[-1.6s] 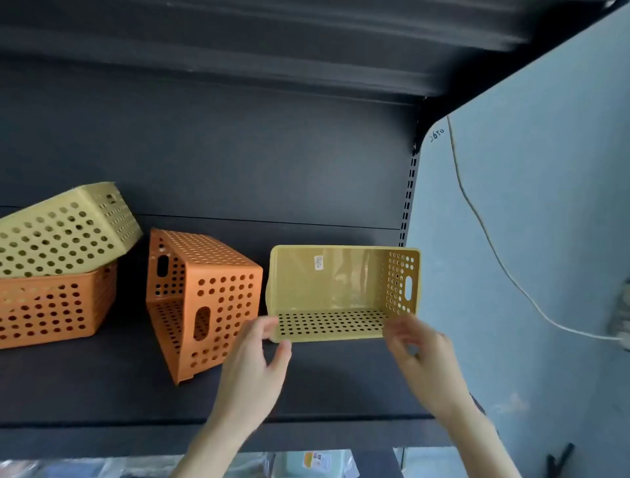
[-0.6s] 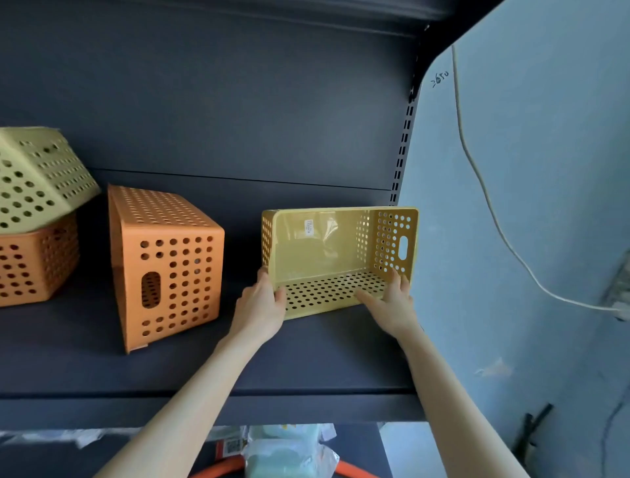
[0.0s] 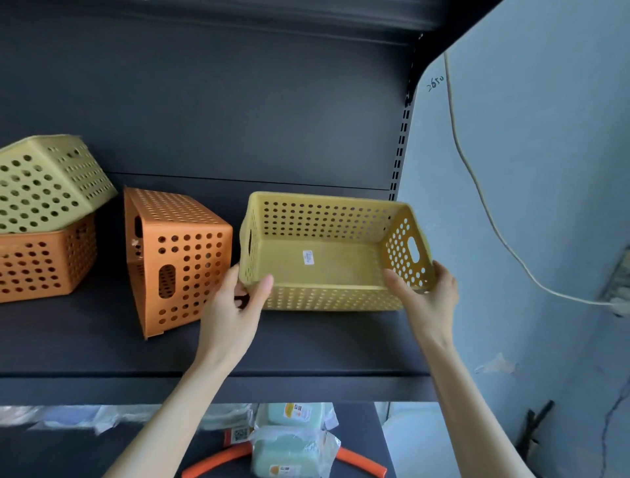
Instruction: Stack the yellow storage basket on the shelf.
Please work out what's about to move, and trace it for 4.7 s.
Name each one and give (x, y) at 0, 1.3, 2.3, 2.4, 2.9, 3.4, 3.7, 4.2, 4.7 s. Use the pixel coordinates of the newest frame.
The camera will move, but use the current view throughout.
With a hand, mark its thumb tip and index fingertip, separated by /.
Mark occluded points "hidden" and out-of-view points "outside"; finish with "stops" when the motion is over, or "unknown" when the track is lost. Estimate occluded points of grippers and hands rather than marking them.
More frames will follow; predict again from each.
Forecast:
yellow perforated storage basket: (335, 256) outside outside outside outside outside outside outside outside
yellow perforated storage basket: (49, 185) (49, 185) (49, 185) (49, 185) (59, 196) (4, 193) outside outside outside
left hand: (274, 275)/(265, 260) outside outside outside outside outside outside outside outside
right hand: (386, 273)/(426, 258) outside/(200, 325) outside/(48, 258) outside/(42, 259) outside/(27, 258) outside/(7, 260) outside/(5, 261) outside/(13, 264) outside

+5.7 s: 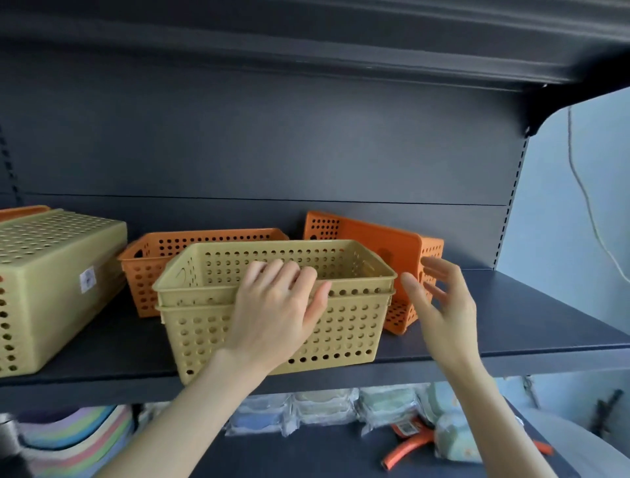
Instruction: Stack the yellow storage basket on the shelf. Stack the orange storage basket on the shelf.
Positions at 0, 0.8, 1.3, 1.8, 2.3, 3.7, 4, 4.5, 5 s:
yellow perforated storage basket: (281, 330) (358, 329) (386, 293) (382, 289) stops
yellow perforated storage basket: (276, 278) (357, 282) (386, 256) (378, 247) stops
orange perforated storage basket: (379, 261) (470, 270) (551, 275) outside (418, 208) (204, 215) (207, 237) (202, 242) (198, 238)
left hand: (325, 278)/(307, 281) (437, 294)/(398, 287) (457, 274)/(420, 262) (465, 251)/(428, 208) (332, 247)/(267, 186) (160, 214)/(106, 182) (161, 241)/(110, 228) (189, 248)/(174, 242) (135, 240)/(132, 229)
right hand: (405, 273)/(417, 256) (479, 286)/(480, 284) (568, 283)/(569, 279) outside (554, 221)/(548, 253) (246, 223)/(277, 202) (233, 237)/(260, 222) (229, 244)/(247, 238) (209, 233)/(216, 224)

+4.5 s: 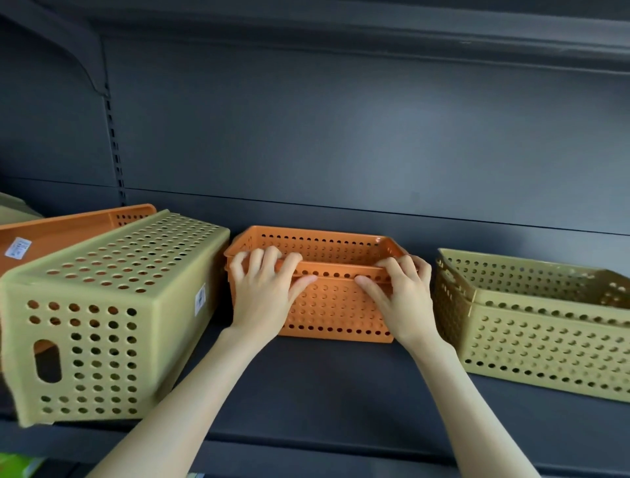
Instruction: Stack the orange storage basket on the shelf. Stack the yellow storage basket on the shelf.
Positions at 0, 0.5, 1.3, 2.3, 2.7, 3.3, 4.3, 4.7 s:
yellow perforated storage basket: (539, 291) (539, 291) (539, 291) (539, 291) (539, 291) (539, 291) (539, 291) (541, 306)
yellow perforated storage basket: (113, 313) (113, 313) (156, 312) outside outside outside (515, 274) (503, 275)
left hand: (311, 273)/(290, 262) (279, 273)/(269, 255) outside/(23, 302) unknown
right hand: (360, 274)/(374, 265) (353, 265)/(356, 251) (88, 318)/(117, 278) unknown

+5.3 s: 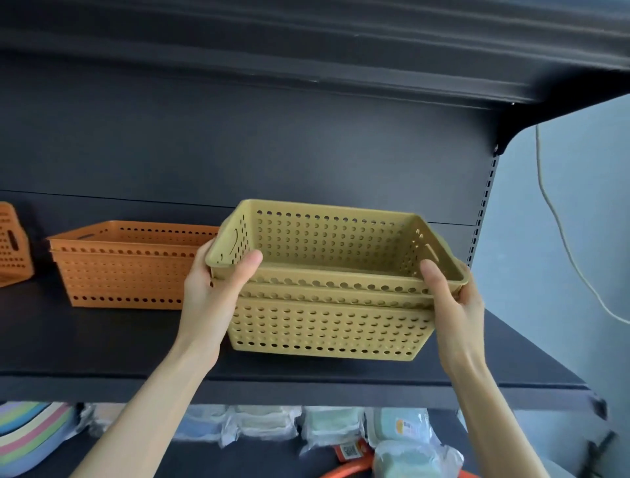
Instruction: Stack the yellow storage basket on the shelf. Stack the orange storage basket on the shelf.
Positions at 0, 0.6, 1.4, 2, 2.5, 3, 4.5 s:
yellow perforated storage basket: (330, 328) outside outside outside outside outside outside
yellow perforated storage basket: (333, 297) outside outside outside outside outside outside
yellow perforated storage basket: (335, 258) outside outside outside outside outside outside
orange perforated storage basket: (12, 246) (12, 246) (12, 246) (12, 246) (12, 246) (9, 264) (50, 133)
left hand: (265, 255)/(241, 229) outside outside outside outside outside outside
right hand: (423, 264)/(428, 248) outside/(93, 342) outside outside outside outside outside

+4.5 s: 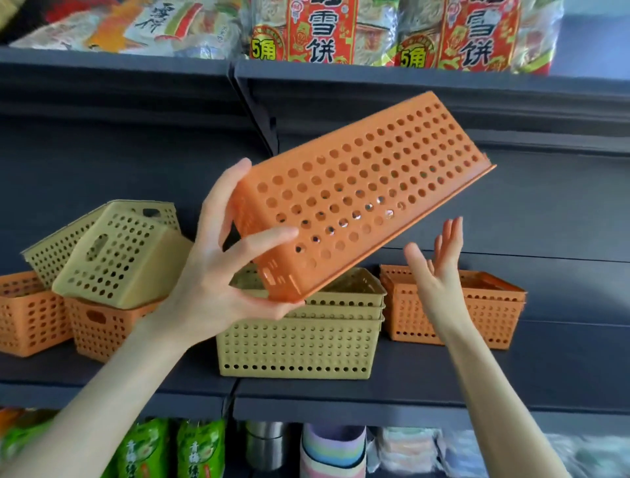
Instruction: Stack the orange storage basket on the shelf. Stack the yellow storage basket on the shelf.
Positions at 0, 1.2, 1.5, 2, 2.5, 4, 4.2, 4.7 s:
orange perforated storage basket: (356, 197) (518, 249) (478, 230) (443, 255) (434, 278) (449, 275) stops
left hand: (303, 298)/(297, 230) (618, 334)/(520, 257) (510, 266)/(465, 222) (438, 247)/(398, 221) (427, 279)/(397, 263) (254, 390)/(237, 365) (132, 373)/(132, 348) (65, 253)/(59, 240)
right hand: (403, 241)/(457, 213) outside (580, 258)/(594, 240) (516, 262)/(537, 236) (499, 289)/(511, 273) (338, 356)/(337, 336) (249, 347)/(252, 331) (137, 260)/(152, 236)

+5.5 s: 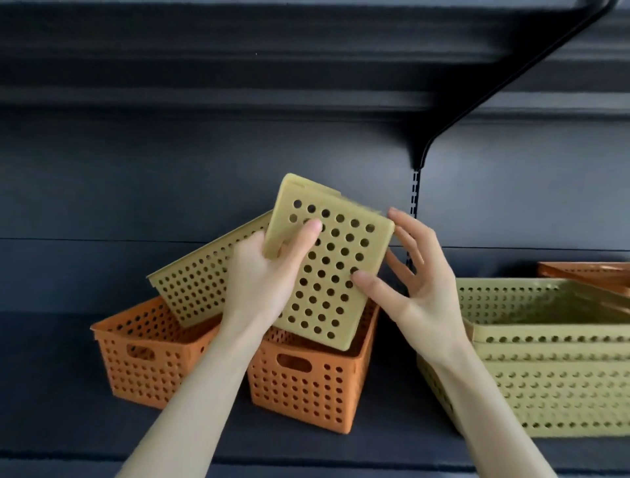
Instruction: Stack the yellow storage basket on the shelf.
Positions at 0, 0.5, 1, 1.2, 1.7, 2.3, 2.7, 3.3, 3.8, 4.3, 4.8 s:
yellow perforated storage basket: (323, 261) (348, 256) (446, 260) (464, 250) (475, 268) (463, 289) (448, 285) (492, 293) stops
yellow perforated storage basket: (217, 271) (217, 271) (217, 271) (217, 271) (217, 271) (217, 271) (217, 271) (217, 271) (243, 266) (249, 268) (305, 238)
left hand: (317, 216)/(308, 248) (375, 214)/(352, 240) outside/(583, 278) outside/(593, 244) (514, 253)/(494, 217) (520, 303)/(478, 297) (517, 308)/(472, 300) (367, 301)/(359, 298) (206, 265)/(192, 240) (216, 256)/(211, 243) (286, 240)/(282, 205)
right hand: (357, 274)/(384, 215) (409, 299)/(426, 234) outside outside (629, 288)/outside outside outside/(622, 294) (504, 273)/(496, 266) (268, 254)/(274, 238) (256, 244)/(254, 205) (334, 233)/(347, 201)

